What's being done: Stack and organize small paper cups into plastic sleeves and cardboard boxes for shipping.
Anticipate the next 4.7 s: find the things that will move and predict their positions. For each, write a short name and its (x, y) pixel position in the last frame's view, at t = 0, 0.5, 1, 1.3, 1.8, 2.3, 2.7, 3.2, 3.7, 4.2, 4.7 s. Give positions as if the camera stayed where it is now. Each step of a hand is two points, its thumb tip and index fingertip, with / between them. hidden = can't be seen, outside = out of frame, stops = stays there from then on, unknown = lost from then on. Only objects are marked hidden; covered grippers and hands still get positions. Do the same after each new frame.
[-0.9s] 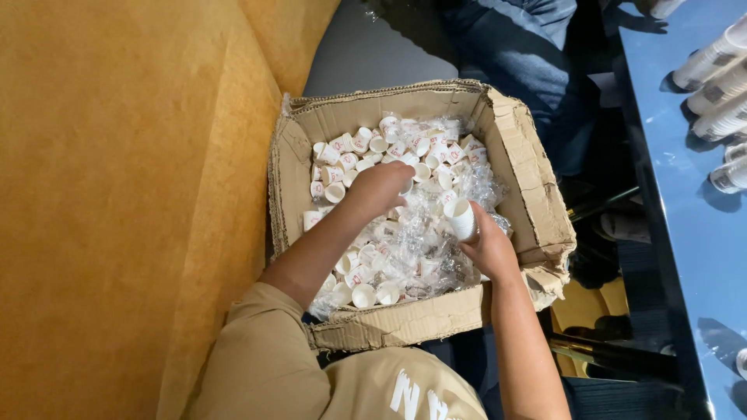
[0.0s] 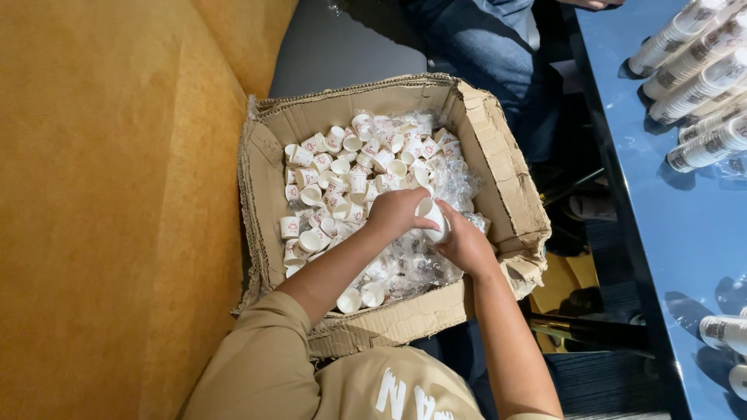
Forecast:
stack of white paper cups: (434, 223) (468, 200) (434, 216) (434, 221) (453, 204) (445, 208) (435, 222) (460, 203) (482, 199) (485, 200) (484, 205)
small white paper cup: hidden (421, 207) (402, 175) (432, 203) hidden hidden hidden hidden hidden hidden hidden
small white paper cup: hidden hidden hidden hidden (410, 203) (391, 171) (435, 205) hidden hidden hidden hidden
small white paper cup: hidden hidden hidden hidden hidden hidden hidden hidden hidden (416, 199) (438, 218)
left hand: (436, 227)/(426, 197) (419, 204)/(424, 190) (409, 188)/(406, 175) (429, 207)/(430, 203) (406, 205)/(411, 200) (402, 183)/(394, 164) (429, 208)/(432, 203) (377, 194)/(363, 176) (392, 199)/(382, 180) (408, 213)/(416, 196) (433, 238)/(440, 205)
right hand: (434, 248)/(439, 200) (441, 227)/(493, 184) (432, 247)/(452, 190) (430, 251)/(445, 193) (437, 232)/(477, 185) (435, 238)/(466, 188) (433, 250)/(445, 196) (443, 230)/(476, 190) (455, 219)/(497, 191) (459, 217)/(502, 191) (465, 218)/(506, 195)

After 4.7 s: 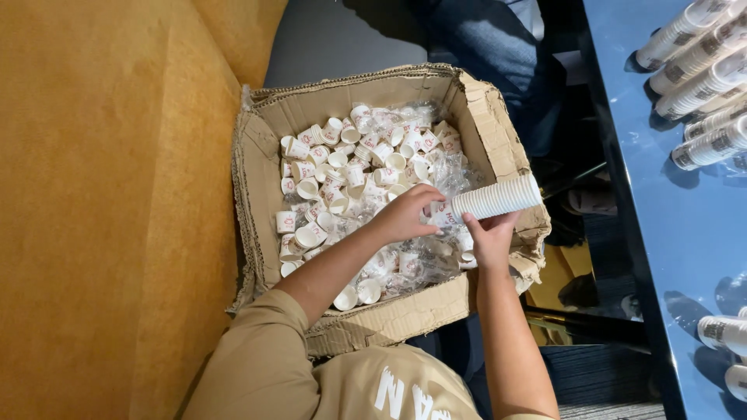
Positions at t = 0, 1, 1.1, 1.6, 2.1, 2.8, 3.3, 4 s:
stack of white paper cups: (488, 201) (479, 214) (475, 212) (475, 214) (469, 219) (451, 217) (446, 212) (439, 216)
left hand: (436, 234)/(443, 200) (450, 238)/(453, 197) (450, 239)/(453, 198) (446, 239)/(452, 202) (438, 242)/(447, 208) (448, 238)/(454, 196) (451, 232)/(452, 188) (429, 229)/(436, 196)
right hand: (468, 214)/(510, 191) (446, 226)/(497, 205) (445, 227)/(495, 205) (445, 229)/(476, 201) (490, 221)/(511, 196) (442, 235)/(470, 194) (438, 235)/(465, 197) (459, 216)/(463, 208)

